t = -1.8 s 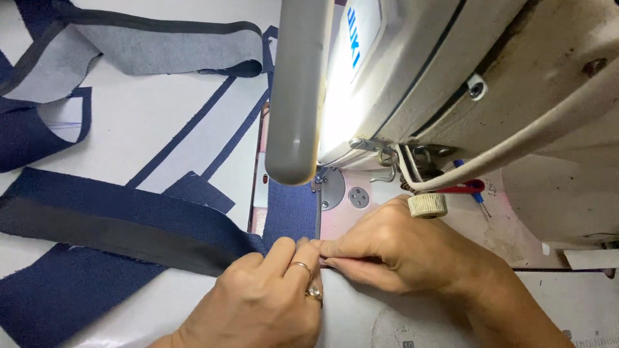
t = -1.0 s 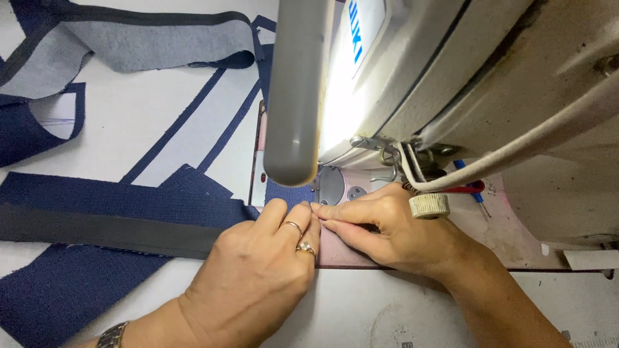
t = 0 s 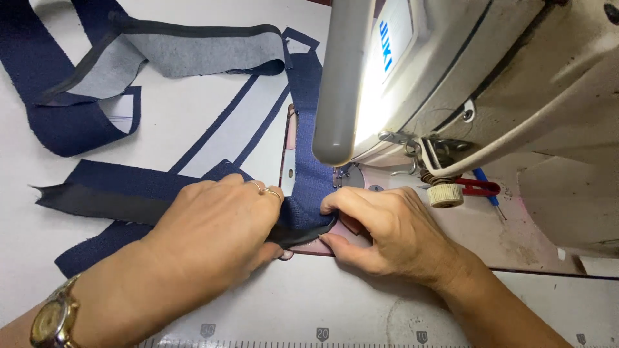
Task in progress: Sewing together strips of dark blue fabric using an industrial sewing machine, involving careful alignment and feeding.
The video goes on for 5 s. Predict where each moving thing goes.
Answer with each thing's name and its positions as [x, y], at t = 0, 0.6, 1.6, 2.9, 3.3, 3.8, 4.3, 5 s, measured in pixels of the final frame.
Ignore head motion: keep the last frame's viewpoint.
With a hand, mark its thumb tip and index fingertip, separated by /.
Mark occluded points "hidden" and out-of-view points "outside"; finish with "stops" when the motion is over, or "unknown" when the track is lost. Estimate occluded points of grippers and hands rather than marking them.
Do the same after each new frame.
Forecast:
navy fabric strip with black binding: [305, 198] [321, 179] [318, 176] [317, 208] [318, 196] [318, 190] [316, 181] [311, 190]
left hand: [283, 256]/[262, 221] [285, 223]/[277, 227] [305, 204]/[329, 193] [340, 260]/[337, 244] [338, 231]/[336, 227] [331, 228]/[339, 214] [320, 231]/[340, 199] [151, 269]/[143, 195]
right hand: [328, 237]/[330, 214] [326, 214]/[329, 195] [345, 192]/[323, 177] [356, 249]/[334, 243] [354, 231]/[335, 218] [353, 219]/[332, 208] [355, 213]/[337, 198] [356, 217]/[331, 205]

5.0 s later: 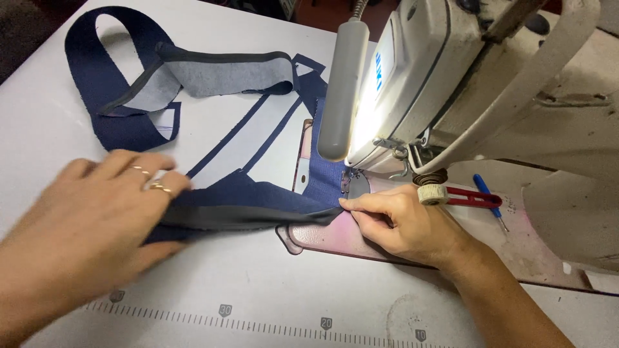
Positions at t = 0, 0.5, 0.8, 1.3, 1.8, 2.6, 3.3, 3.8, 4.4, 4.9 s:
navy fabric strip with black binding: [321, 189] [323, 184] [335, 178] [326, 181] [337, 179] [332, 175] [331, 176] [336, 177] [327, 200] [327, 198]
left hand: [184, 250]/[181, 187] [279, 221]/[269, 216] [290, 207]/[289, 200] [295, 212]/[279, 210] [288, 198]/[317, 188] [320, 197]/[332, 191] [327, 185]/[308, 205] [324, 201]/[333, 196] [342, 265]/[342, 234] [340, 237]/[346, 220]
right hand: [361, 215]/[339, 205] [338, 225]/[340, 194] [338, 208]/[346, 195] [344, 199]/[338, 196] [354, 190]/[347, 192] [351, 192]/[327, 185] [342, 196]/[334, 196] [346, 201]/[336, 192] [355, 245]/[341, 239] [358, 230]/[343, 219]

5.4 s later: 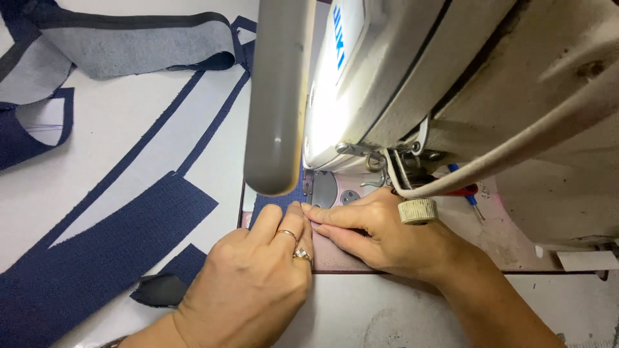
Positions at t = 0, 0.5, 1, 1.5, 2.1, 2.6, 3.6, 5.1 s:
navy fabric strip with black binding: [283, 200] [286, 191] [271, 197] [273, 196] [289, 191] [282, 192] [288, 180] [280, 206]
left hand: [298, 247]/[306, 209] [285, 279]/[261, 216] [240, 267]/[237, 258] [251, 256]/[245, 256] [232, 253]/[273, 236] [281, 233]/[262, 240] [286, 194]/[267, 190] [294, 256]/[294, 254]
right hand: [323, 231]/[299, 212] [302, 258]/[291, 221] [297, 264]/[275, 253] [287, 249]/[277, 247] [312, 222]/[301, 222] [308, 229]/[295, 220] [303, 204]/[291, 196] [317, 247]/[302, 233]

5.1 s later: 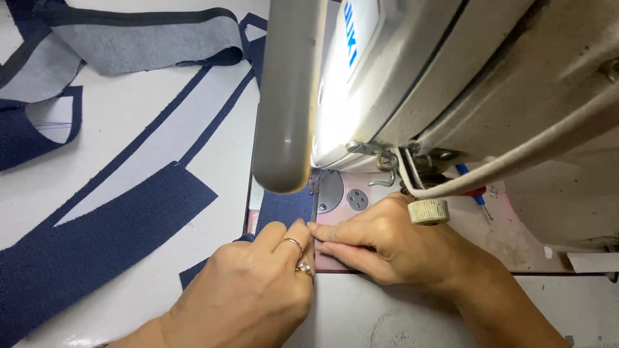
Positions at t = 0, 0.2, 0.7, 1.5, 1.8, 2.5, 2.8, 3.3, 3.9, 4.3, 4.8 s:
navy fabric strip with black binding: [287, 206] [287, 202] [307, 185] [282, 189] [288, 187] [288, 186] [292, 179] [296, 178] [287, 207] [289, 210] [294, 199]
left hand: [301, 256]/[302, 254] [299, 241]/[307, 223] [291, 240]/[297, 220] [270, 248]/[260, 238] [267, 237]/[268, 234] [277, 228]/[285, 221] [273, 216]/[306, 198] [306, 194]/[285, 194] [304, 275]/[301, 294] [308, 268]/[315, 247] [301, 231]/[312, 213]
right hand: [325, 247]/[310, 233] [330, 237]/[306, 221] [326, 230]/[309, 207] [299, 234]/[285, 219] [313, 220]/[297, 215] [326, 205]/[309, 191] [317, 202]/[292, 189] [309, 203]/[298, 200] [326, 271]/[348, 274] [323, 263]/[353, 271] [328, 228]/[311, 226]

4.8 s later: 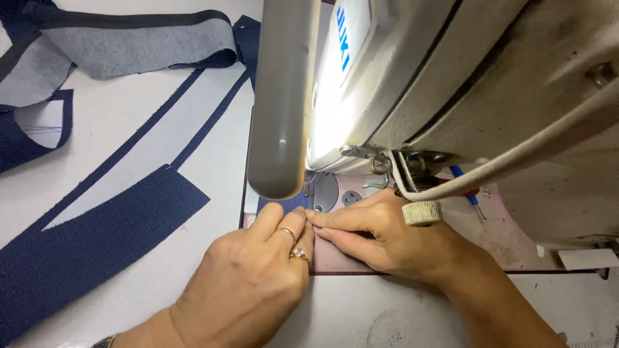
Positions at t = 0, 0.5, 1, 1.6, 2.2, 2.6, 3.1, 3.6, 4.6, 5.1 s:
navy fabric strip with black binding: [288, 204] [295, 190] [285, 193] [290, 190] [287, 190] [289, 189] [289, 189] [289, 183] [286, 199] [286, 206]
left hand: [296, 236]/[307, 219] [273, 237]/[279, 209] [283, 236]/[271, 223] [275, 235]/[283, 205] [281, 234]/[288, 218] [281, 233]/[265, 219] [281, 236]/[295, 213] [269, 214]/[295, 201] [302, 253]/[293, 271] [308, 251]/[292, 272]
right hand: [323, 234]/[306, 232] [305, 242]/[295, 208] [305, 228]/[302, 216] [311, 216]/[304, 214] [313, 212]/[305, 208] [311, 211]/[303, 210] [316, 209]/[307, 211] [315, 202]/[289, 193] [319, 262]/[335, 263] [327, 252]/[304, 244]

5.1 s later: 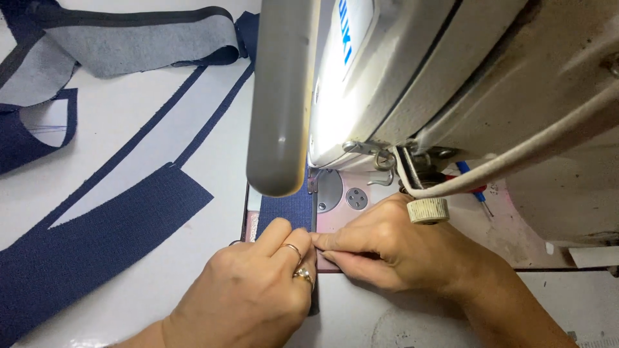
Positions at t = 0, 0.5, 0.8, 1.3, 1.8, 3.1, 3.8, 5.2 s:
navy fabric strip with black binding: [287, 207] [301, 191] [304, 184] [303, 183] [301, 184] [303, 178] [305, 181] [308, 202]
left hand: [310, 253]/[294, 274] [297, 233]/[308, 214] [306, 221]/[309, 216] [292, 210]/[300, 200] [289, 215]/[302, 209] [289, 204]/[310, 200] [300, 206]/[299, 201] [302, 241]/[307, 234]
right hand: [328, 254]/[305, 246] [336, 224]/[313, 207] [333, 221]/[312, 206] [327, 222]/[320, 193] [332, 211]/[332, 212] [319, 204]/[305, 193] [320, 207]/[312, 200] [341, 224]/[314, 209]

